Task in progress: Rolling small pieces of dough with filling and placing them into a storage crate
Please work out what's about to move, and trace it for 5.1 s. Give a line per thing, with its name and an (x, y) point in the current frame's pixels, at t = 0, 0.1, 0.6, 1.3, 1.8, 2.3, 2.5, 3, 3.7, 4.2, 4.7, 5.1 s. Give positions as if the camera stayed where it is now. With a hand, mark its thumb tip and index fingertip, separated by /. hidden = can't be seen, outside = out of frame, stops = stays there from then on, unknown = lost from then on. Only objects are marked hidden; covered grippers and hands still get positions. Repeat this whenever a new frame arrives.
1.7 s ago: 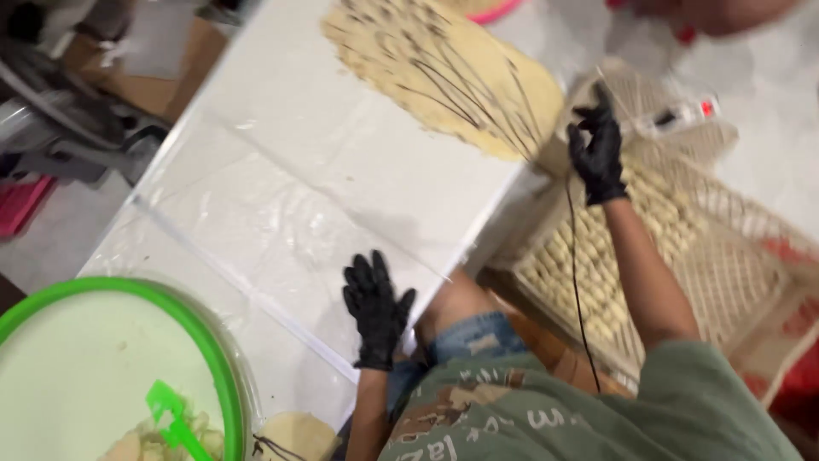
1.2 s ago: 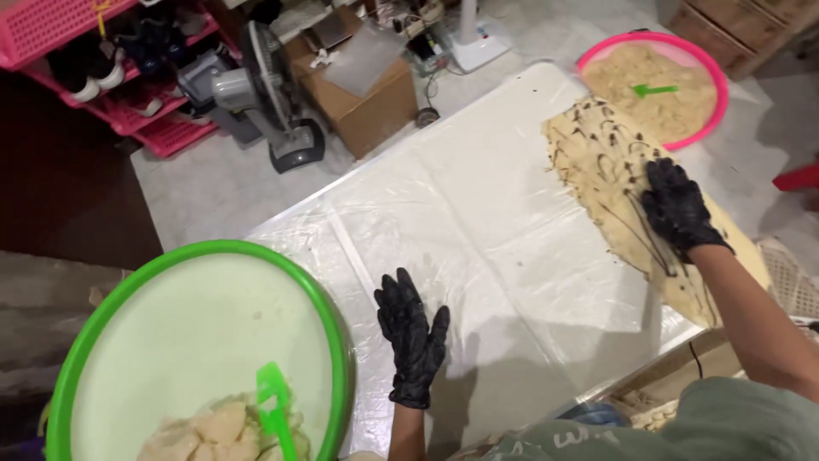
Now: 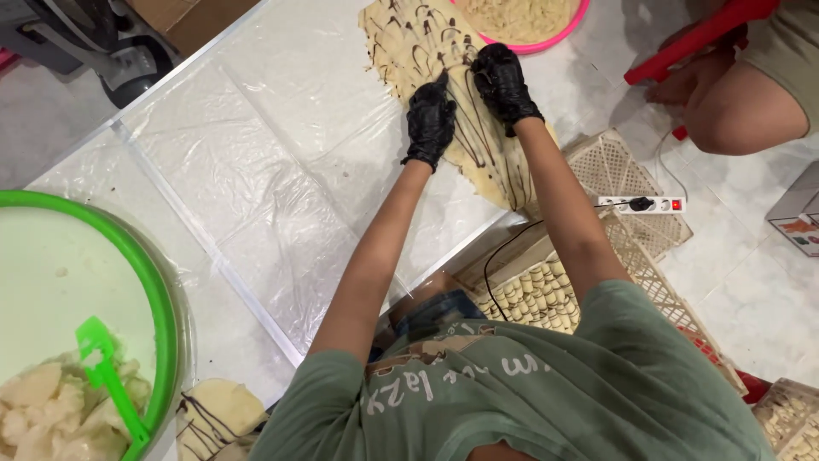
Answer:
round chocolate-striped dough wrapper: (479, 125) (479, 125) (476, 124) (473, 132) (474, 146) (516, 228) (466, 270) (322, 328) (219, 300) (259, 333) stops
left hand: (452, 97)/(447, 70) (449, 93)/(442, 67) (444, 95)/(445, 87) (434, 92)/(430, 94) (453, 166)/(467, 152) (479, 232)/(491, 217) (423, 249)/(434, 229) (258, 368)/(259, 346) (188, 352)/(179, 337) (282, 342)/(278, 331) (442, 99)/(436, 73) (444, 94)/(427, 64)
right hand: (476, 70)/(471, 59) (477, 71)/(473, 58) (489, 68)/(488, 70) (472, 82)/(465, 83) (500, 160)/(498, 143) (549, 217)/(549, 202) (576, 263)/(524, 215) (353, 294)/(335, 278) (253, 304)/(265, 306) (349, 338)/(336, 328) (451, 91)/(450, 63) (461, 76)/(461, 72)

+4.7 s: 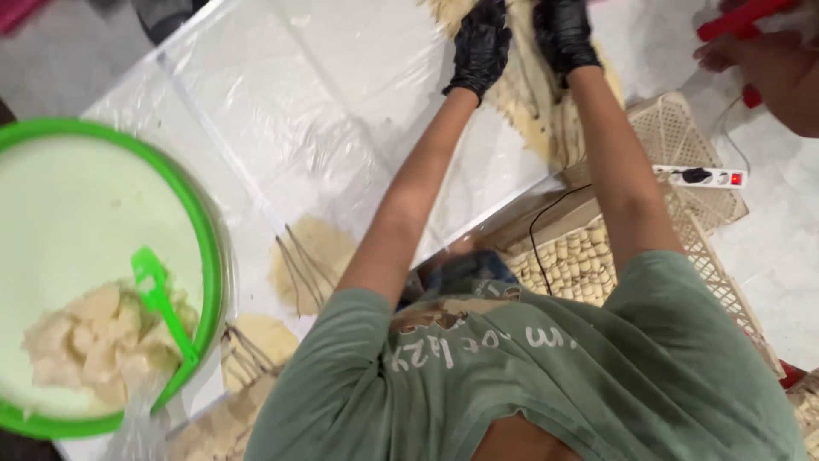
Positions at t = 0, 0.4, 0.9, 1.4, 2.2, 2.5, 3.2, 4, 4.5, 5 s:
round chocolate-striped dough wrapper: (531, 74) (531, 74) (531, 74) (531, 74) (529, 62) (535, 66) (538, 83) (446, 233) (282, 311) (200, 276)
left hand: (508, 29)/outside (509, 24)/outside (500, 28)/(502, 5) (499, 31)/(491, 11) (489, 23)/outside (500, 24)/(502, 5) (508, 107)/(515, 91) (395, 202)/(392, 167) (265, 297)/(268, 276) (225, 298)/(228, 283)
right hand: (520, 20)/outside (534, 2)/outside outside outside (531, 29)/outside (531, 32)/(525, 12) (577, 71)/(562, 77) (488, 183)/(478, 169) (311, 257)/(299, 254) (251, 252)/(247, 251)

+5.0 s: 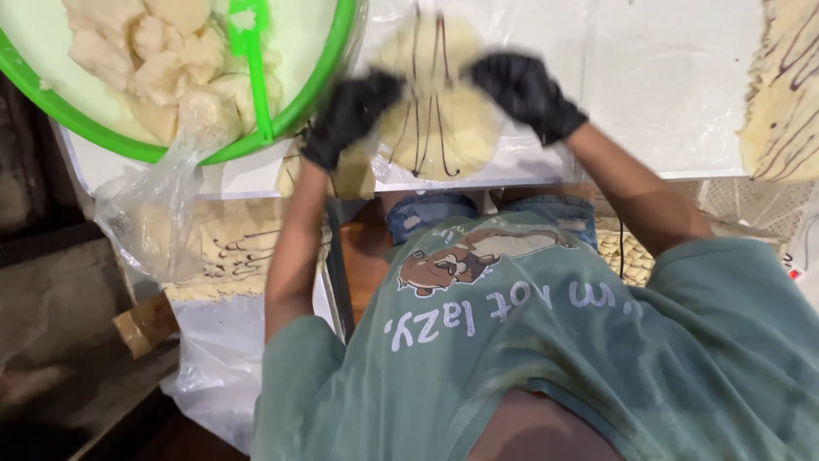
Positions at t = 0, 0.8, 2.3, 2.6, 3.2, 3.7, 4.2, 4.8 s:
round chocolate-striped dough wrapper: (433, 54) (431, 81) stops
round chocolate-striped dough wrapper: hidden (813, 34) outside (815, 27) (803, 38) (808, 68) (720, 151) (484, 86)
left hand: (403, 98)/(410, 82) outside outside outside outside (764, 66)/(791, 60) (708, 136)/(730, 128) (435, 106)/(446, 75)
right hand: (476, 64)/(460, 59) outside outside outside outside outside (788, 158)/(800, 147) (538, 77)/(528, 60)

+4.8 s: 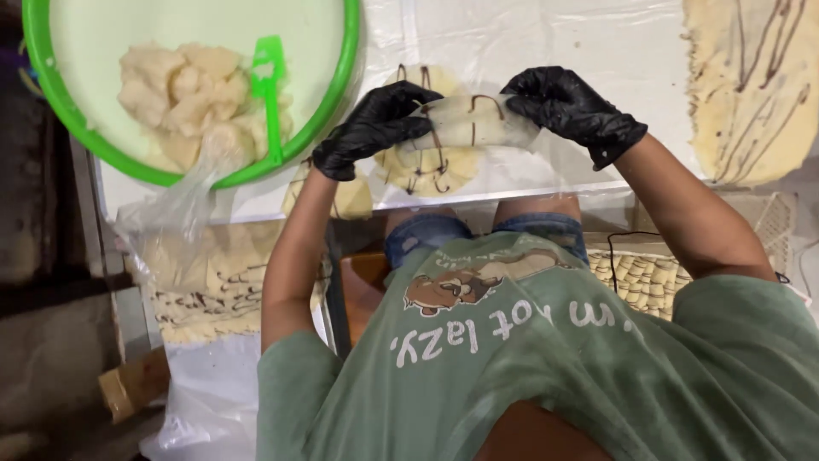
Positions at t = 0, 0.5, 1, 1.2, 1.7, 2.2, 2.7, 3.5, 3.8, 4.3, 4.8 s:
round chocolate-striped dough wrapper: (471, 125) (416, 31) (416, 133) stops
round chocolate-striped dough wrapper: (755, 45) (755, 45) (755, 45) (755, 45) (755, 45) (755, 45) (763, 49) (742, 93) (754, 143) (666, 184) (499, 144)
left hand: (430, 127)/(438, 101) (376, 20)/(379, 6) (399, 166)/(406, 152) (470, 97)/(484, 75) (755, 30)/outside (746, 3)/outside outside (697, 126)/(731, 109) (690, 167)/(735, 157) (626, 158)/(655, 117) (445, 130)/(463, 81)
right hand: (513, 107)/(504, 96) (448, 0)/(448, 5) (499, 171)/(497, 157) (626, 86)/(620, 92) outside outside outside (803, 111)/(791, 107) (791, 185)/(788, 172) (721, 164)/(717, 151) (555, 113)/(547, 108)

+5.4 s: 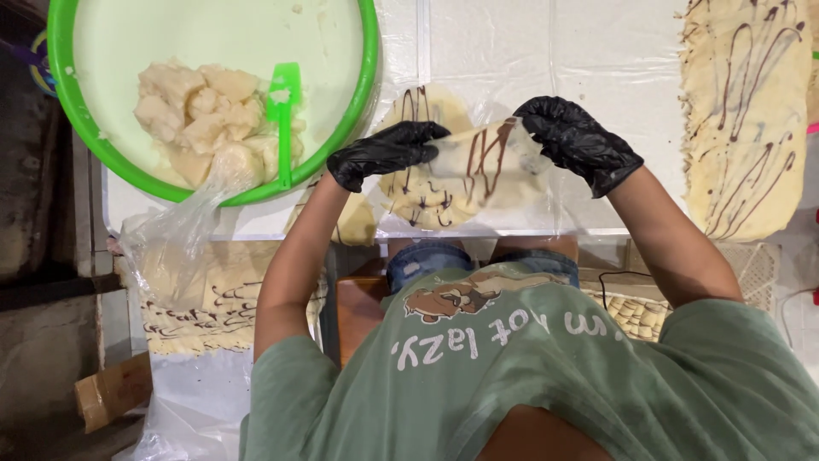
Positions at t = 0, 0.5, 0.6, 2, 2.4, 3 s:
round chocolate-striped dough wrapper: (486, 161) (478, 152) (475, 148) (438, 39) (439, 118) (432, 117)
left hand: (433, 149)/(446, 125) (418, 155)/(426, 114) (411, 160)/(422, 115) (395, 30)/(396, 14) (378, 81)/(392, 63) (401, 187)/(418, 162)
right hand: (524, 120)/(523, 111) (530, 121)/(525, 112) (527, 122)/(523, 112) (485, 11)/(483, 2) (487, 49)/(484, 43) (488, 152)/(469, 143)

